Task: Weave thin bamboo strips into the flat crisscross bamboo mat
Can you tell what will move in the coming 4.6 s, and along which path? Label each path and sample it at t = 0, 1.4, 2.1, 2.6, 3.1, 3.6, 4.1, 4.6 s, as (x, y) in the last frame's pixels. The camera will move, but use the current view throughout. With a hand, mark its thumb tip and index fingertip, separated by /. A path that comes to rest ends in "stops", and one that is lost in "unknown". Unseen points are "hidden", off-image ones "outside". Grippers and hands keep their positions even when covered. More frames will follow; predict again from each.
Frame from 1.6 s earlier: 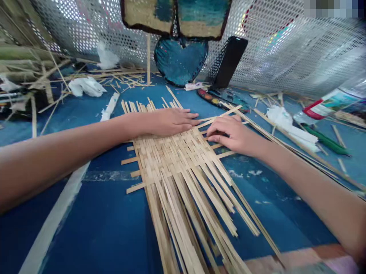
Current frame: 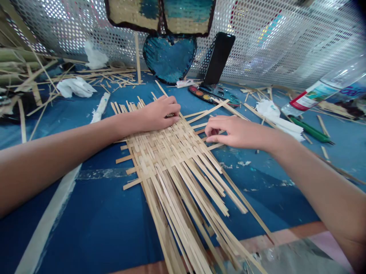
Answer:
woven bamboo mat: (167, 154) (167, 154) (164, 156) (163, 156) (165, 158) (170, 163) (162, 151) (165, 143)
long thin bamboo strip: hidden hidden hidden (260, 127) (267, 145) (356, 119) (265, 131) (258, 140)
left hand: (179, 119)/(176, 120) (166, 119)/(171, 120) (221, 256)/(246, 225) (219, 232)/(239, 224) unknown
right hand: (206, 141)/(211, 141) (207, 146)/(207, 147) (253, 107)/(250, 113) (242, 115)/(238, 115) (235, 133)/(238, 134) (281, 127)/(259, 134) (236, 143)/(235, 144) (242, 148)/(234, 149)

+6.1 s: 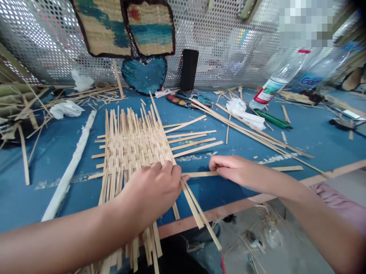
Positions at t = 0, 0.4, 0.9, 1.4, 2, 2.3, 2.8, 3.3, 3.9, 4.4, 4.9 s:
long thin bamboo strip: (237, 172) (232, 163) (235, 159) (237, 157) (237, 156) (235, 157) (232, 157) (236, 155) (235, 142) (228, 142) (228, 145)
left hand: (181, 176)/(171, 181) (177, 175)/(169, 178) (183, 206)/(168, 180) (178, 198)/(172, 186) (167, 207)/(172, 200) (164, 196)/(168, 198) (162, 200)/(168, 197) (167, 196)/(167, 191) (155, 178)/(168, 175) (167, 161)/(165, 164) (173, 202)/(168, 173)
right hand: (217, 169)/(219, 176) (208, 164)/(208, 169) (204, 160)/(203, 165) (203, 160)/(203, 165) (203, 161)/(203, 165) (202, 161)/(203, 165) (202, 160)/(204, 165) (202, 160)/(205, 164) (201, 154)/(203, 159) (187, 154)/(193, 158) (186, 159)/(189, 156)

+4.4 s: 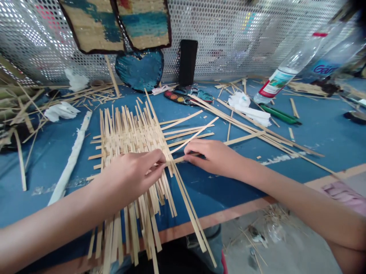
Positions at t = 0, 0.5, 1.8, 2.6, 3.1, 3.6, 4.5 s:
long thin bamboo strip: (228, 143) (227, 147) (223, 157) (217, 158) (219, 159) stops
left hand: (162, 166)/(160, 168) (169, 207)/(164, 176) (177, 218)/(163, 181) (163, 195)/(161, 201) (161, 203)/(161, 198) (163, 199)/(162, 188) (158, 188)/(158, 188)
right hand: (184, 157)/(191, 160) (183, 162)/(187, 158) (179, 173)/(165, 178) (178, 181)/(164, 184) (176, 180)/(164, 183) (179, 177)/(170, 184) (180, 177)/(164, 182)

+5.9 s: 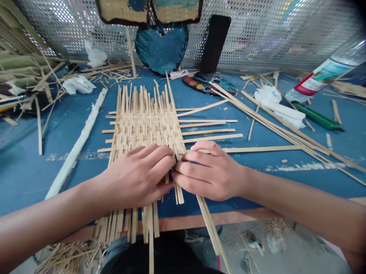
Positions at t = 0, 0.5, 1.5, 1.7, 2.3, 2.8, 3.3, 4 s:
long thin bamboo strip: (236, 151) (236, 151) (238, 142) (236, 141) (235, 142) (232, 143) (225, 145) (229, 147)
left hand: (171, 174)/(170, 170) (159, 173)/(166, 174) (164, 171)/(170, 168) (161, 162)/(166, 160) (165, 170)/(173, 166) (168, 205)/(162, 163) (168, 197)/(164, 167) (170, 195)/(162, 183)
right hand: (180, 179)/(175, 179) (183, 183)/(181, 186) (208, 149)/(207, 150) (207, 150)/(203, 150) (202, 152)/(199, 150) (203, 151)/(200, 151) (179, 176)/(166, 173) (176, 176)/(168, 175)

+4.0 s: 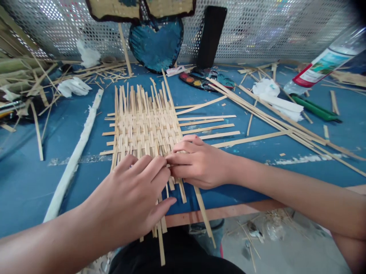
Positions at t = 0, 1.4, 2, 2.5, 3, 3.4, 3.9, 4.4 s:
long thin bamboo strip: (228, 144) (224, 142) (223, 143) (222, 142) stops
left hand: (171, 194)/(163, 182) (161, 200)/(176, 181) (163, 197)/(171, 187) (152, 189)/(163, 187) (162, 194)/(171, 180) (150, 196)/(165, 178) (154, 193)/(161, 197) (158, 170)/(143, 185)
right hand: (176, 175)/(169, 174) (180, 168)/(169, 168) (161, 167)/(156, 161) (167, 164)/(163, 160) (166, 163)/(163, 160) (166, 163)/(164, 164) (166, 162)/(165, 161) (166, 162)/(167, 161)

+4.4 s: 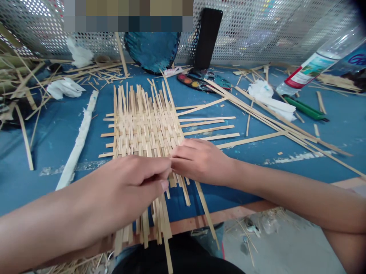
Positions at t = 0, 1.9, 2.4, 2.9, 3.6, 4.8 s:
long thin bamboo strip: (225, 145) (217, 148) (220, 146) (217, 147) stops
left hand: (164, 175)/(150, 193) (156, 163)/(166, 163) (144, 162)/(171, 165) (163, 170)/(153, 161) (169, 180)/(160, 158) (170, 186)/(158, 156)
right hand: (170, 166)/(171, 165) (210, 144)/(205, 141) (215, 146)/(212, 148) (214, 148)/(215, 152) (208, 146)/(211, 150) (210, 145)/(213, 151)

